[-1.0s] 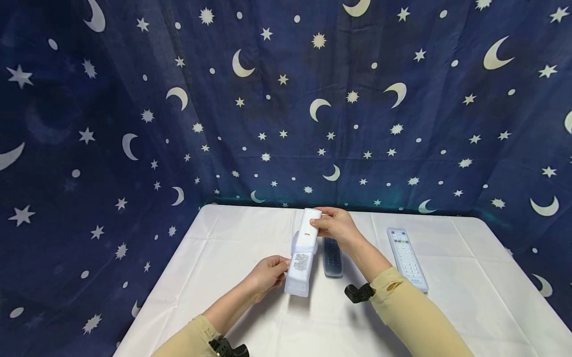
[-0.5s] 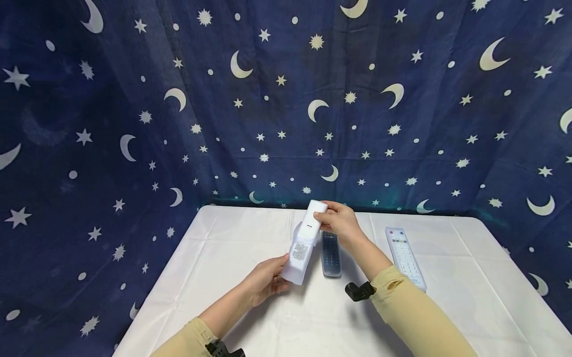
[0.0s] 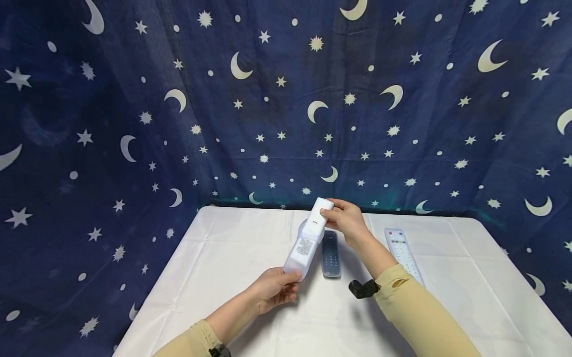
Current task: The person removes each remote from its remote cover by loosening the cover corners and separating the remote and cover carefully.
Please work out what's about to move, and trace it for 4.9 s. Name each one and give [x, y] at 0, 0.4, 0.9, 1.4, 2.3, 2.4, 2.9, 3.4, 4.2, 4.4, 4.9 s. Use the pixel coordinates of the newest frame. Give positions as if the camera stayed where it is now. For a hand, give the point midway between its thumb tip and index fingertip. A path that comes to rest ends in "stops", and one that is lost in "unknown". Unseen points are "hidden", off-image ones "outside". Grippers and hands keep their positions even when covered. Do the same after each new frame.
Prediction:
white remote control: [310, 233] [312, 233] [311, 236] [310, 238] [304, 243] stops
translucent silicone remote cover: [303, 251] [302, 258] [302, 262] [302, 266] [296, 273] [295, 273] [298, 276] [298, 275] [294, 277] [294, 277] [300, 279]
left hand: [302, 277] [301, 284] [295, 268] [294, 277] [295, 257] [295, 256] [303, 272] [302, 276] [304, 269] [304, 267] [307, 273]
right hand: [326, 206] [328, 207] [324, 209] [323, 211] [314, 218] stops

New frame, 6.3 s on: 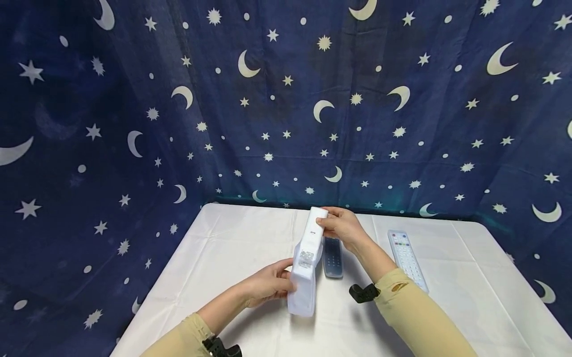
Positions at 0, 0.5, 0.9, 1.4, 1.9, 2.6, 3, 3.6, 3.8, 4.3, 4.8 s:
white remote control: [311, 241] [311, 242] [309, 244] [305, 245] [304, 244] [300, 237] [300, 239] [325, 215] [317, 221] [312, 227] [305, 230]
translucent silicone remote cover: [304, 281] [302, 281] [296, 284] [296, 286] [295, 287] [292, 282] [291, 287] [277, 291] [275, 283] [256, 264] [249, 254]
left hand: [302, 275] [305, 274] [303, 279] [302, 267] [299, 274] [296, 271] [295, 274] [283, 280] [277, 270] [257, 254] [250, 243]
right hand: [321, 216] [321, 215] [317, 217] [311, 217] [310, 218] [307, 224] [307, 223] [337, 203] [330, 208] [319, 216] [311, 221]

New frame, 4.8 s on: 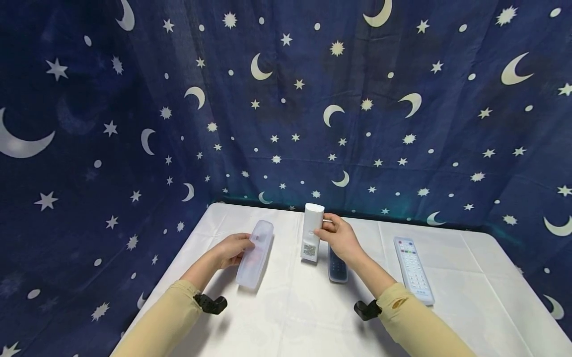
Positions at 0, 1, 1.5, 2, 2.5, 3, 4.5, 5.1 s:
white remote control: [312, 233] [295, 229] [281, 247] [282, 258] [280, 260] [283, 253] stops
left hand: [256, 243] [249, 245] [242, 237] [241, 232] [256, 234] [263, 234] [323, 245] [328, 249]
right hand: [318, 225] [301, 233] [286, 248] [280, 266] [281, 267] [290, 262] [362, 245] [356, 252]

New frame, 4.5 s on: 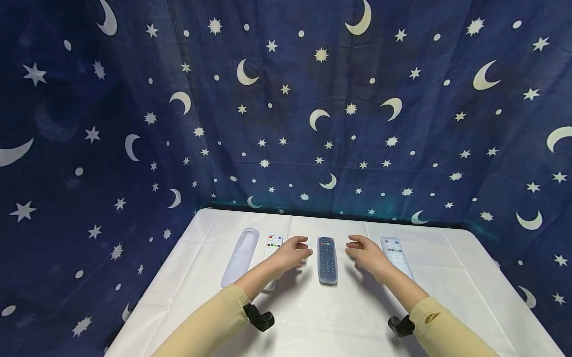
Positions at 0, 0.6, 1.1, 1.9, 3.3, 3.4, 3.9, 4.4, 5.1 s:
black remote control: [327, 260] [327, 260] [329, 260] [328, 259] [327, 252] [327, 252] [330, 254] [329, 260] [329, 279]
translucent silicone remote cover: [327, 262] [327, 262] [328, 262] [328, 261] [327, 254] [327, 254] [330, 256] [328, 261] [329, 281]
left hand: [312, 246] [317, 251] [319, 255] [322, 256] [319, 249] [319, 249] [314, 251] [319, 260] [320, 272]
right hand: [350, 245] [345, 252] [339, 256] [336, 257] [332, 250] [332, 250] [334, 254] [333, 262] [339, 267]

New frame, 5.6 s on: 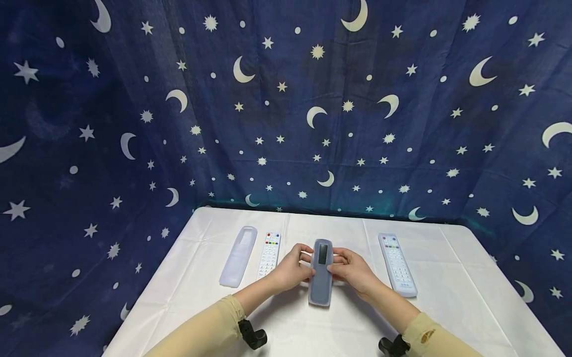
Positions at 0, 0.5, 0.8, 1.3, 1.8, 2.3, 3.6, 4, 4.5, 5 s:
left hand: [316, 262] [315, 255] [315, 253] [318, 241] [318, 240] [318, 240] [316, 238] [317, 244] [317, 238] [316, 238]
right hand: [331, 260] [329, 254] [328, 254] [328, 252] [326, 242] stops

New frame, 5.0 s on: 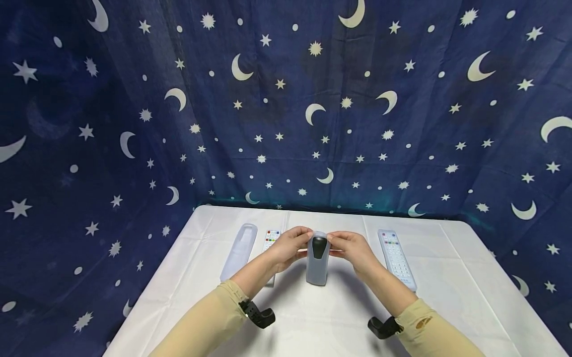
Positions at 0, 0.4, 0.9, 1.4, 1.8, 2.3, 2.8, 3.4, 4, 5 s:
left hand: [316, 235] [316, 236] [317, 240] [314, 247] [310, 249] [312, 254] [313, 255] [312, 248] [311, 254] [310, 259]
right hand: [328, 239] [328, 240] [328, 241] [329, 240] [326, 250] [327, 253] [328, 255] [328, 250] [328, 256] [328, 263]

